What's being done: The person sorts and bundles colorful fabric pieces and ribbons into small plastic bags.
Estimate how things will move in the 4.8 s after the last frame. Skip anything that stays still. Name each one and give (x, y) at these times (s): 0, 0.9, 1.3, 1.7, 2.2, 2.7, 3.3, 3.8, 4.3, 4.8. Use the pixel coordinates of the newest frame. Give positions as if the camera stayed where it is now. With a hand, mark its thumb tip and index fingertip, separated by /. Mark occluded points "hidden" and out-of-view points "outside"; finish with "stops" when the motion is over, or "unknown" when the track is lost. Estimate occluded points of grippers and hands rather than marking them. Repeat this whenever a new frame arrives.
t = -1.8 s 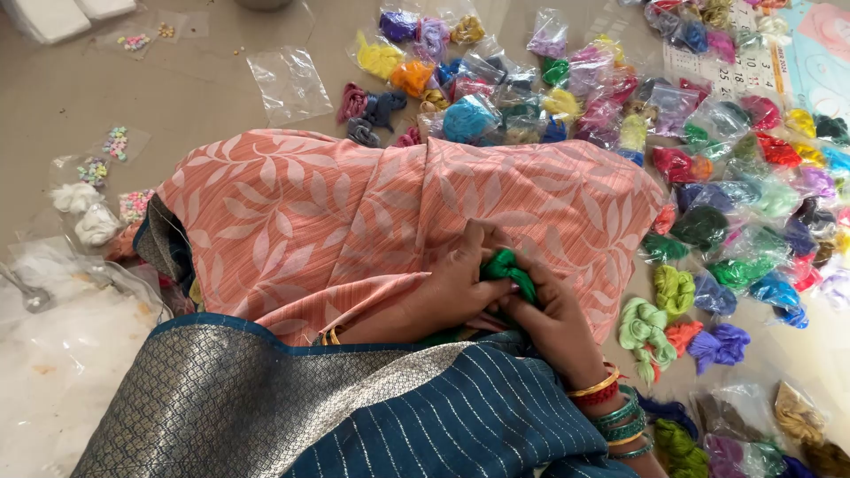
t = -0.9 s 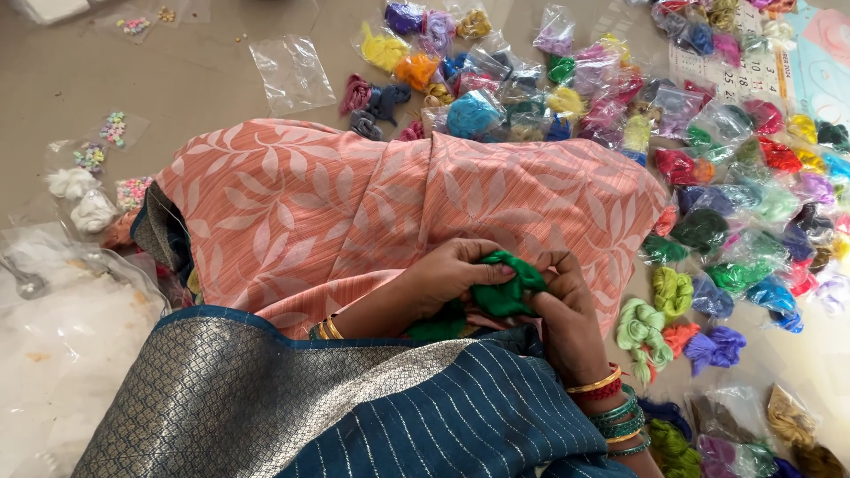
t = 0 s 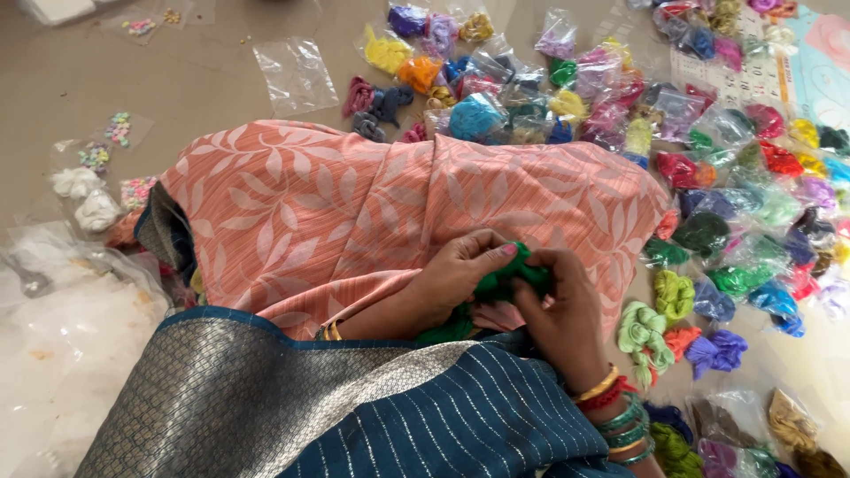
green thread skein: (507, 278) (508, 246) (526, 238) (616, 291) (643, 263) (638, 267) hidden hidden hidden hidden
left hand: (509, 248)/(518, 252) (485, 212)/(516, 216) (508, 225)/(529, 225) (562, 266)/(571, 242) (565, 270)/(583, 284) (561, 270)/(574, 284) (524, 206)/(527, 207) (443, 180)/(445, 167) (444, 183)/(437, 187) (408, 134)/(411, 122)
right hand: (514, 283)/(531, 261) (545, 273)/(555, 249) (522, 279)/(545, 228) (624, 296)/(629, 267) (635, 277)/(644, 265) (609, 312)/(632, 282) (629, 178)/(636, 160) (492, 209)/(485, 206) (457, 206)/(454, 213) (450, 201)/(447, 207)

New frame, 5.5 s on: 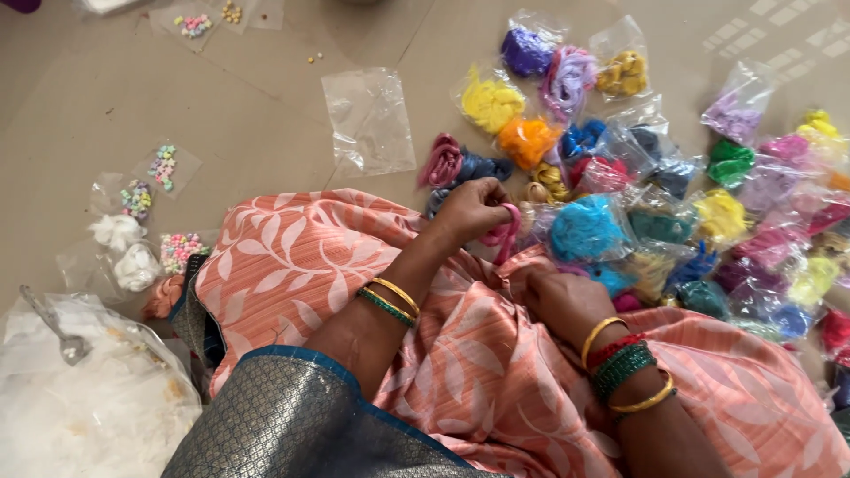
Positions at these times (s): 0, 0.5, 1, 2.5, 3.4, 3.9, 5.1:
pink thread skein: (502, 230) (515, 234) (598, 219) (633, 312) outside (516, 414) outside
left hand: (512, 212)/(508, 206) (530, 210)/(537, 209) (522, 212)/(522, 198) (492, 215)/(512, 198) outside (425, 341)/(417, 326) outside
right hand: (526, 296)/(533, 293) (541, 248)/(528, 244) (657, 219)/(638, 205) (812, 406)/(804, 373) outside/(572, 475) outside outside

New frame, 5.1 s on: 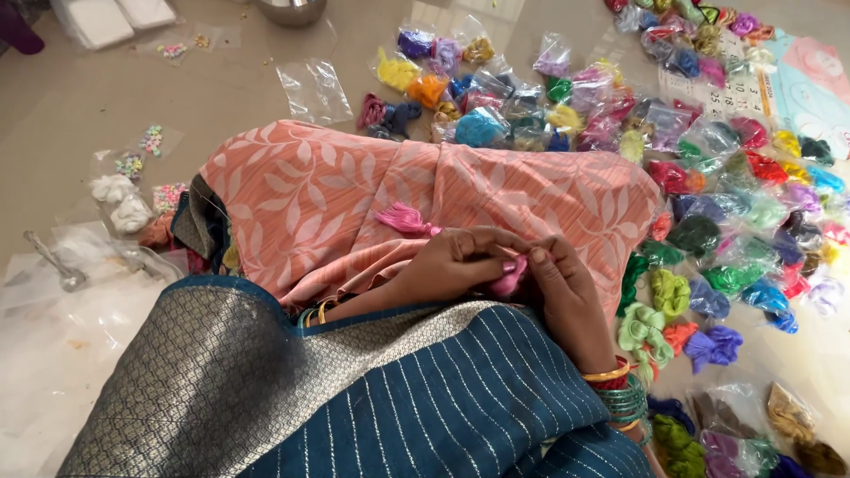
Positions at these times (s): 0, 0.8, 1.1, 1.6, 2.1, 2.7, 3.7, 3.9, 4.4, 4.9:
pink thread skein: (502, 272) (506, 260) (502, 256) (508, 256) (504, 256) (524, 117) (404, 140) stops
beige thread skein: hidden hidden hidden hidden hidden hidden hidden hidden (427, 141) (441, 99)
left hand: (510, 266)/(528, 252) (505, 268)/(512, 240) (503, 269)/(502, 251) (505, 266)/(506, 225) (506, 266)/(506, 261) (488, 201)/(484, 196) (406, 138)/(399, 126) (405, 134)/(399, 127) (402, 127)/(400, 125) (430, 145)/(426, 101)
right hand: (540, 253)/(526, 259) (527, 269)/(530, 258) (519, 270)/(525, 259) (522, 271)/(527, 266) (516, 275)/(520, 251) (580, 54)/(590, 45) (450, 134)/(447, 129) (439, 133)/(446, 124) (437, 133)/(443, 125) (475, 95)/(475, 84)

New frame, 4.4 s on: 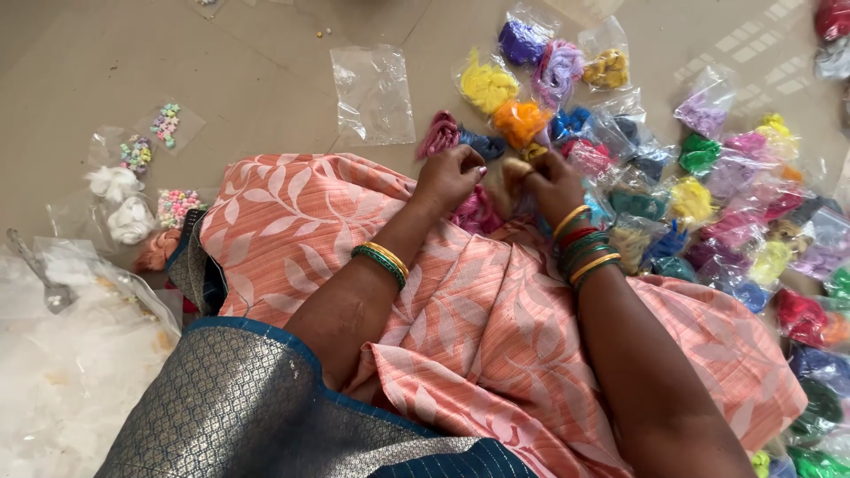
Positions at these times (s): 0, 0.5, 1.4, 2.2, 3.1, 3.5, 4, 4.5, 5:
beige thread skein: (507, 181) (547, 171) (616, 350) (570, 381) (580, 389) (590, 394) (597, 393) (590, 383) (592, 380)
left hand: (483, 168)/(480, 163) (516, 222)/(524, 157) (564, 317)/(577, 285) (567, 376)/(585, 361) (570, 401)/(578, 370) (573, 401)/(582, 384) (576, 418)/(587, 385) (572, 395)/(576, 368) (577, 386)/(575, 363)
right hand: (523, 176)/(533, 165) (598, 185)/(603, 171) (689, 464)/(709, 421) (592, 421)/(597, 396) (585, 411)/(600, 393) (583, 400)/(593, 387) (603, 408)/(615, 397) (595, 407)/(599, 386) (597, 407)/(607, 387)

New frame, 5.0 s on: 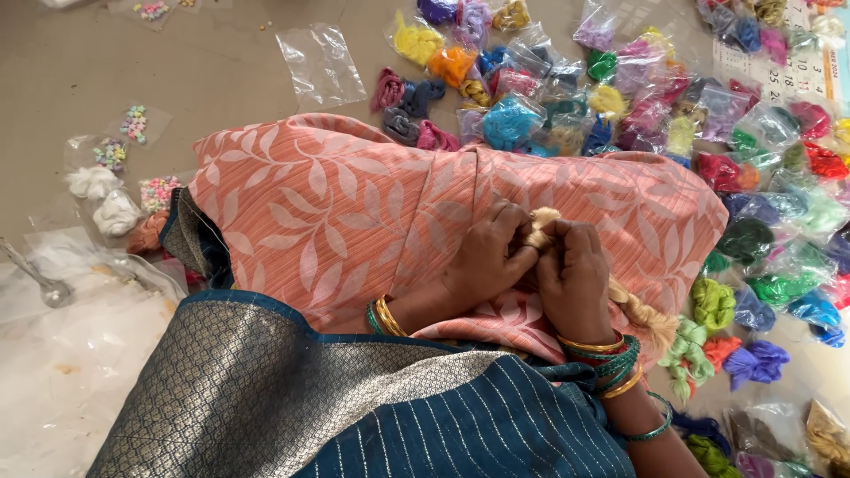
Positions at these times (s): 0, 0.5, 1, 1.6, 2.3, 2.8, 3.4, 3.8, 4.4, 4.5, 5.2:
beige thread skein: (541, 232) (544, 235) (544, 233) (548, 235) (523, 217) (609, 238) (599, 230) (549, 244) (559, 244) (561, 239) (563, 218)
left hand: (531, 244)/(525, 225) (526, 246)/(530, 222) (524, 243)/(531, 223) (533, 254)/(534, 228) (451, 176)/(455, 162) (411, 135)/(442, 137) (487, 226)/(509, 180) (502, 229)/(513, 211) (476, 196)/(479, 181) (482, 199)/(490, 181) (470, 188)/(474, 187)
right hand: (550, 252)/(552, 232) (548, 255)/(555, 232) (540, 257)/(550, 237) (554, 242)/(567, 232) (592, 278)/(592, 265) (761, 280)/(799, 229) (630, 219)/(635, 211) (514, 237)/(508, 200) (744, 329)/(784, 292) (710, 307)/(742, 253) (697, 267)/(700, 238)

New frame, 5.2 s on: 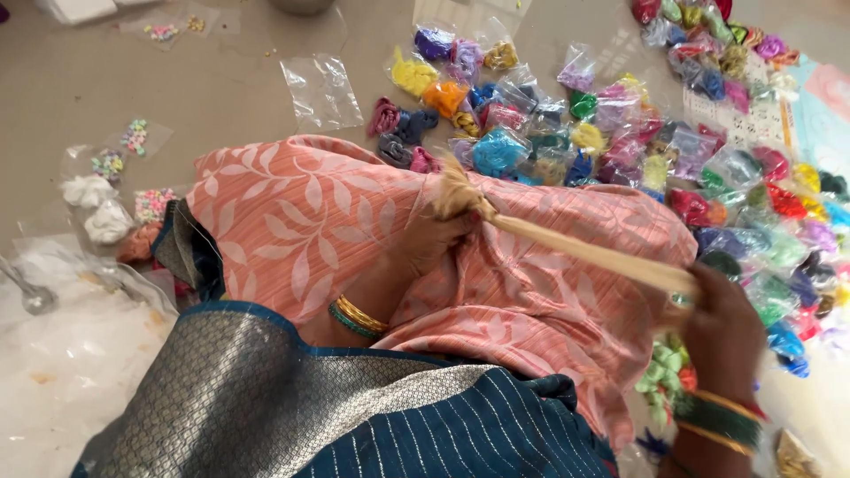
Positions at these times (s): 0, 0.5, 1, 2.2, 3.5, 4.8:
beige thread skein: (564, 246) (550, 262) (570, 245) (559, 264) (546, 256) (543, 248)
left hand: (479, 213)/(483, 212) (492, 229)/(504, 210) (474, 208)/(475, 196) (478, 212)/(476, 196) (487, 219)/(489, 208) (482, 210)/(486, 189)
right hand: (687, 297)/(690, 270) (590, 256)/(608, 215) (713, 301)/(704, 273) (690, 368)/(707, 342) (591, 256)/(599, 228) (516, 244)/(508, 224)

